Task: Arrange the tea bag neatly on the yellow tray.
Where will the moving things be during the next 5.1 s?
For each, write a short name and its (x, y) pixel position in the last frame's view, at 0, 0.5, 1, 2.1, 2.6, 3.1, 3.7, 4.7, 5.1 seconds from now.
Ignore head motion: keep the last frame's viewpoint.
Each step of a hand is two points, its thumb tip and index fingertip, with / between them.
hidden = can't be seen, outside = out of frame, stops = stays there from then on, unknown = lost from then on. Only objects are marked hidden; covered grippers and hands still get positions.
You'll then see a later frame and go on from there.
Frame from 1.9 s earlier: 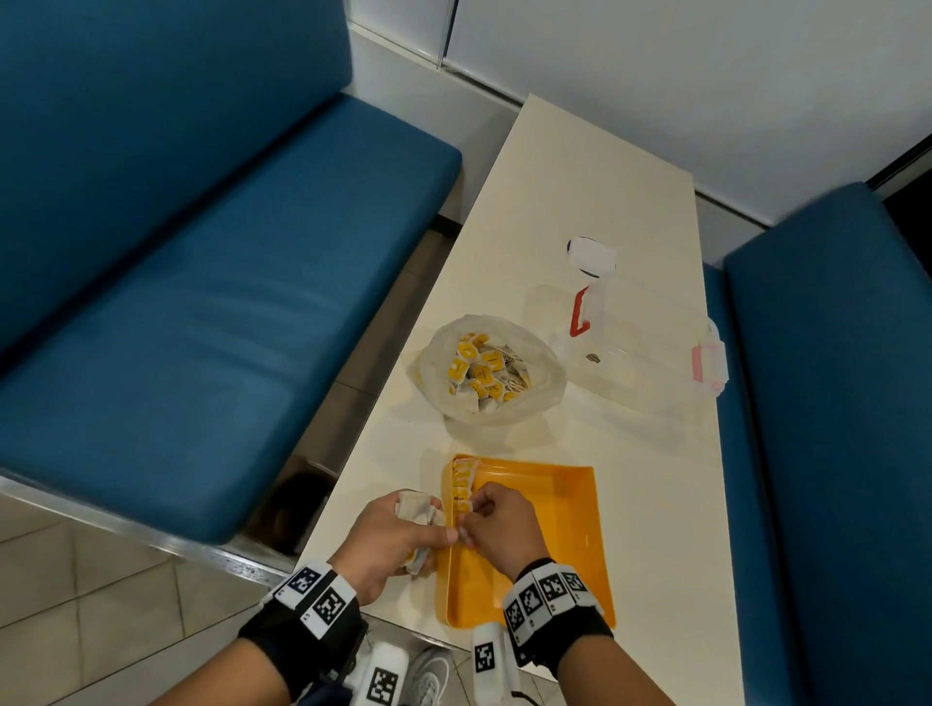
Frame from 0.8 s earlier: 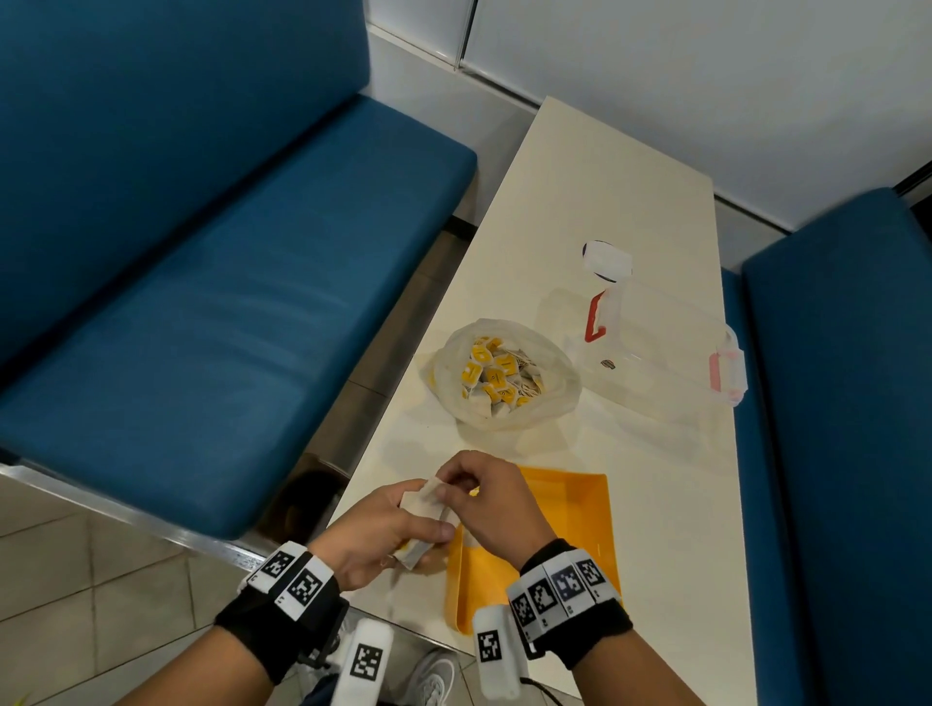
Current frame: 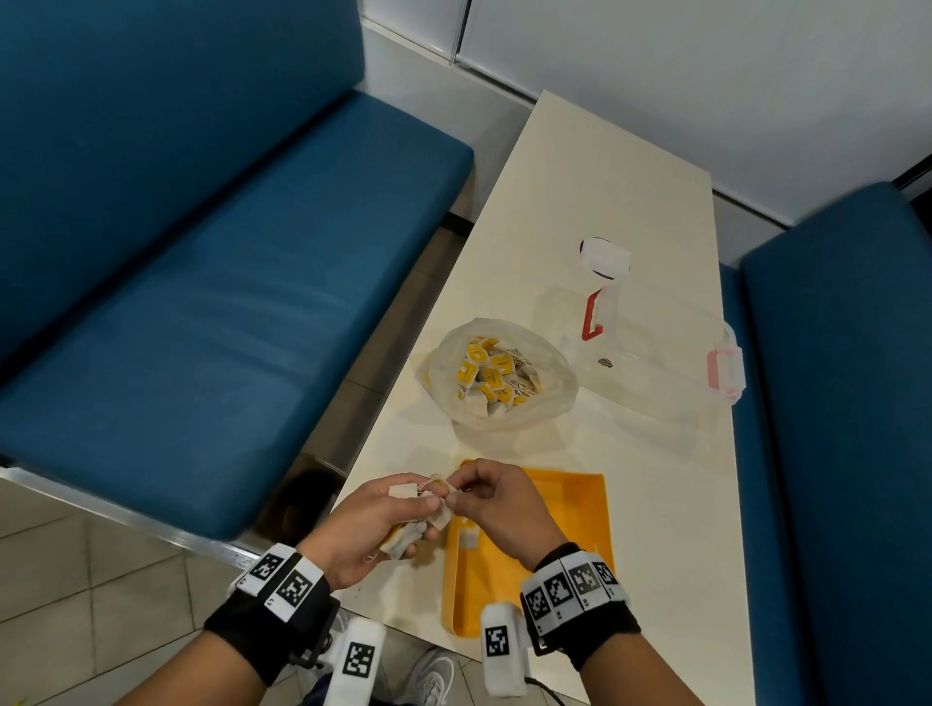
small bunch of tea bags: (405, 521) (397, 508) (409, 527) (425, 520) (405, 535) (405, 540) (396, 518) (419, 521) (428, 516)
tea bag with yellow tag: (440, 502) (467, 512) (492, 521) (467, 530) hidden hidden hidden (468, 522) (468, 522)
tea bag with yellow tag: hidden hidden hidden hidden (412, 512) (410, 514) (427, 502) (482, 544) (470, 552)
left hand: (439, 501)/(448, 495) (424, 487)/(434, 480) (444, 504)/(444, 501) (465, 548)/(450, 522) (400, 451)/(445, 498) (393, 453)/(446, 496) (419, 488)/(428, 474) (451, 508)/(445, 494) (464, 536)/(451, 504)
right hand: (442, 497)/(446, 491) (484, 473)/(486, 474) (504, 508)/(507, 510) (474, 517)/(470, 519) (422, 502)/(423, 486) (415, 503)/(414, 495) (449, 496)/(439, 489) (491, 526)/(494, 522) (473, 548)/(478, 543)

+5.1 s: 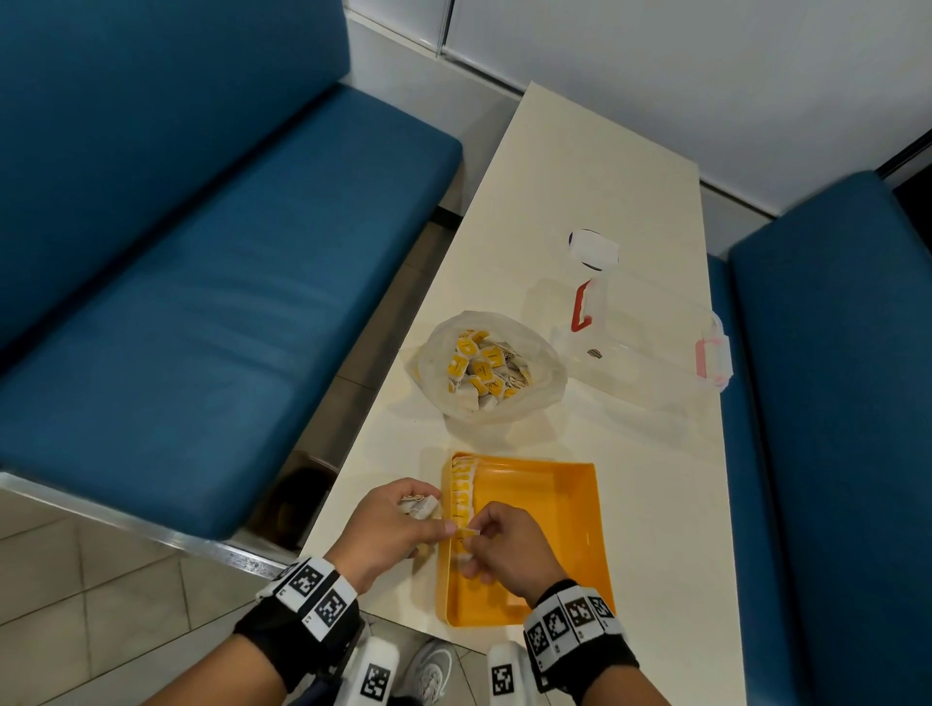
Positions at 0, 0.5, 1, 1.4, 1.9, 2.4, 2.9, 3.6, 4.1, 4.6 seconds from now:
small bunch of tea bags: (421, 508) (421, 509) (412, 506) (409, 508) (420, 520) (417, 514) hidden hidden hidden (369, 523)
tea bag with yellow tag: hidden hidden hidden hidden (429, 483) (478, 490) (510, 502) (440, 539) (437, 528) (432, 537)
left hand: (456, 527)/(443, 497) (459, 527)/(447, 495) (430, 510)/(441, 492) (429, 523)/(439, 455) (437, 526)/(439, 464) (415, 510)/(437, 492) (459, 513)/(443, 523) (430, 495)/(404, 533) (431, 495)/(407, 531) (395, 495)/(413, 473)
right hand: (466, 539)/(471, 534) (461, 526)/(466, 524) (461, 494)/(465, 488) (411, 497)/(412, 483) (443, 478)/(435, 465) (500, 484)/(490, 488) (508, 504)/(518, 509) (440, 539)/(441, 528) (433, 524)/(440, 512) (432, 507)/(413, 489)

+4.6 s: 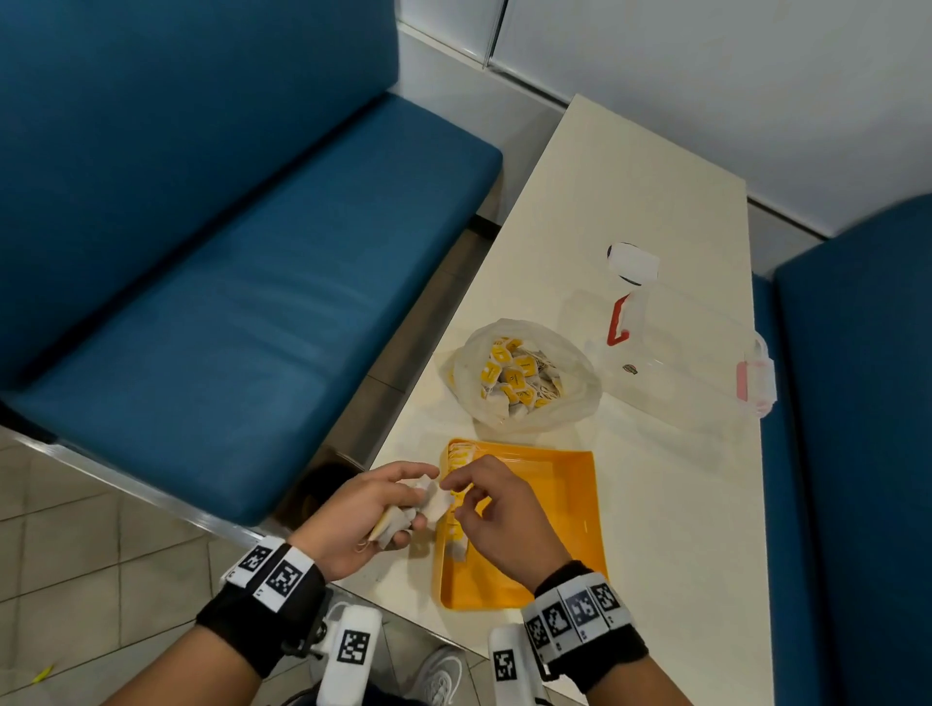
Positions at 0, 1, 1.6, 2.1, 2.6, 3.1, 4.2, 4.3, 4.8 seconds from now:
small bunch of tea bags: (396, 521) (404, 546) (416, 520) (423, 523) (419, 520) (396, 537) (410, 500) (410, 500) hidden
tea bag with yellow tag: (434, 498) (487, 523) (460, 550) (460, 553) (455, 542) hidden (457, 553) (457, 553) hidden
tea bag with yellow tag: hidden hidden hidden hidden hidden hidden (451, 493) (451, 495) (470, 564)
left hand: (423, 496)/(442, 476) (436, 516)/(442, 505) (458, 537)/(444, 508) (456, 536)/(444, 510) (454, 533)/(444, 511) (406, 465)/(430, 501) (442, 501)/(439, 502) (443, 502)/(441, 499) (454, 530)/(436, 514)
right hand: (458, 511)/(441, 492) (496, 516)/(500, 518) (457, 543)/(464, 542) (458, 567)/(472, 555) (457, 542)/(450, 539) (415, 539)/(407, 511) (451, 486)/(461, 485) (452, 488)/(462, 487) (477, 557)/(482, 551)

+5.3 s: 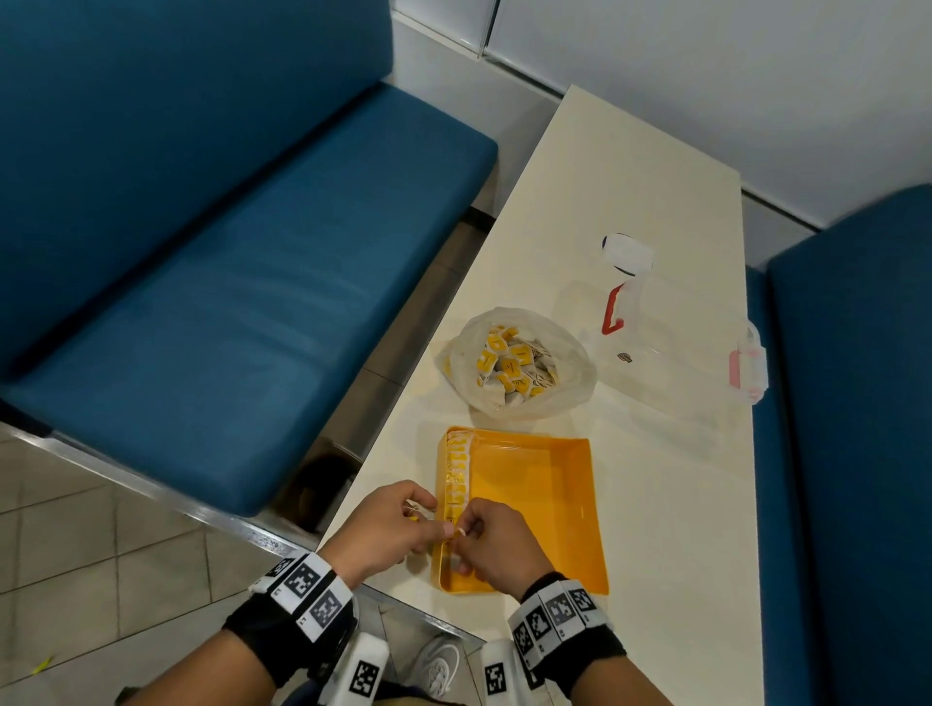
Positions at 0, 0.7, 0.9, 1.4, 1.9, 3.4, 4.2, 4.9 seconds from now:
tea bag with yellow tag: (419, 511) (399, 514) (403, 517) (419, 499) (431, 470) (460, 561) (466, 553) (466, 553)
left hand: (456, 525)/(438, 506) (392, 435)/(429, 469) (401, 434)/(438, 464) (427, 461)/(434, 482) (429, 489)/(432, 480) (447, 530)/(437, 511) (449, 494)/(437, 490) (509, 385)/(504, 357)
right hand: (464, 546)/(461, 538) (434, 503)/(435, 493) (417, 517)/(403, 502) (434, 481)/(429, 479) (435, 488)/(424, 486) (459, 553)/(460, 548) (511, 456)/(531, 457) (566, 374)/(570, 363)

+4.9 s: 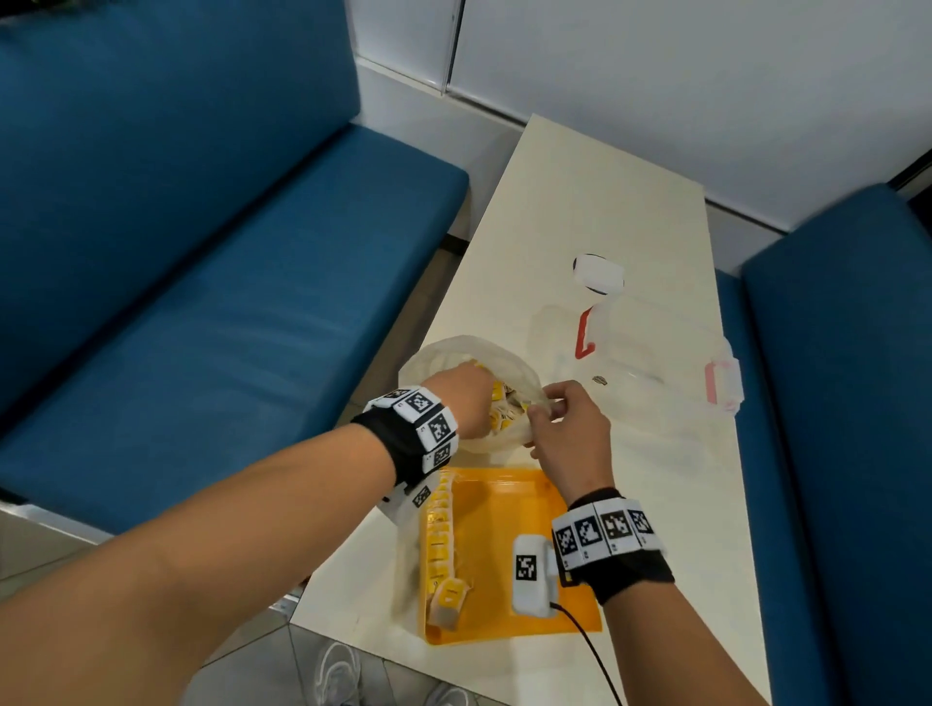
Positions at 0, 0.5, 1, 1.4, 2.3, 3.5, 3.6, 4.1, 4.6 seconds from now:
translucent plastic bag of tea bags: (478, 390) (458, 410) (461, 403) (468, 396) (470, 391) (496, 393) stops
large bunch of tea bags: hidden hidden hidden hidden hidden (486, 393) (480, 410) (443, 489) (409, 496)
left hand: (484, 421)/(478, 392) (471, 434)/(450, 407) (449, 401)/(449, 382) (458, 392)/(456, 385) (457, 382)/(449, 385) (473, 380)/(468, 370) (467, 400)/(460, 391) (441, 460)/(460, 454) (412, 439)/(441, 475)
right hand: (537, 407)/(541, 395) (516, 424)/(521, 407) (524, 417)/(529, 403) (541, 407)/(545, 393) (544, 402)/(547, 387) (568, 394)/(594, 375) (550, 405)/(572, 377) (450, 498)/(452, 451) (405, 502)/(399, 453)

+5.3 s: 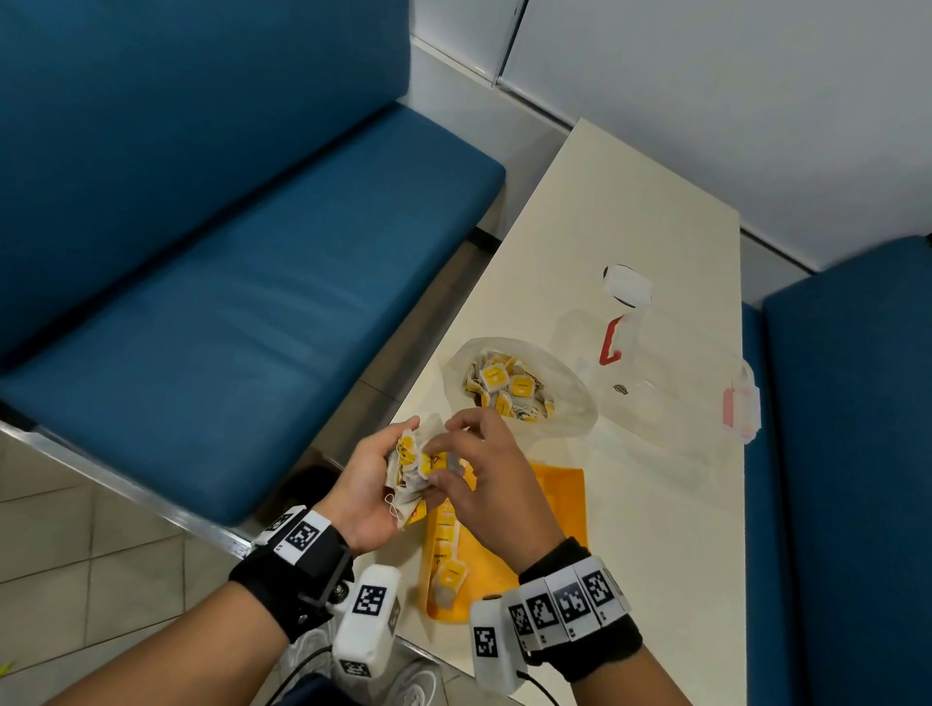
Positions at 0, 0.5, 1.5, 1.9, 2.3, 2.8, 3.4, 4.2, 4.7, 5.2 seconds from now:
large bunch of tea bags: (417, 469) (423, 468) (424, 472) (425, 480) (404, 468) (380, 447) (397, 475) (430, 518) stops
tea bag with yellow tag: hidden hidden (469, 471) (469, 478) (491, 482) (501, 504) (490, 556) (448, 586) (445, 593) (443, 597)
left hand: (421, 422)/(452, 439) (434, 425)/(461, 442) (454, 457)/(461, 440) (459, 469)/(460, 450) (437, 465)/(434, 433) (407, 441)/(413, 418) (429, 471)/(429, 446) (459, 522)/(462, 492) (455, 523)/(457, 500) (459, 529)/(458, 503)
right hand: (431, 472)/(424, 448) (437, 472)/(448, 456) (467, 483)/(480, 466) (471, 480)/(471, 470) (482, 484)/(490, 470) (505, 509)/(504, 500) (499, 550)/(501, 546) (455, 596)/(468, 571) (454, 583)/(459, 571) (423, 616)/(447, 543)

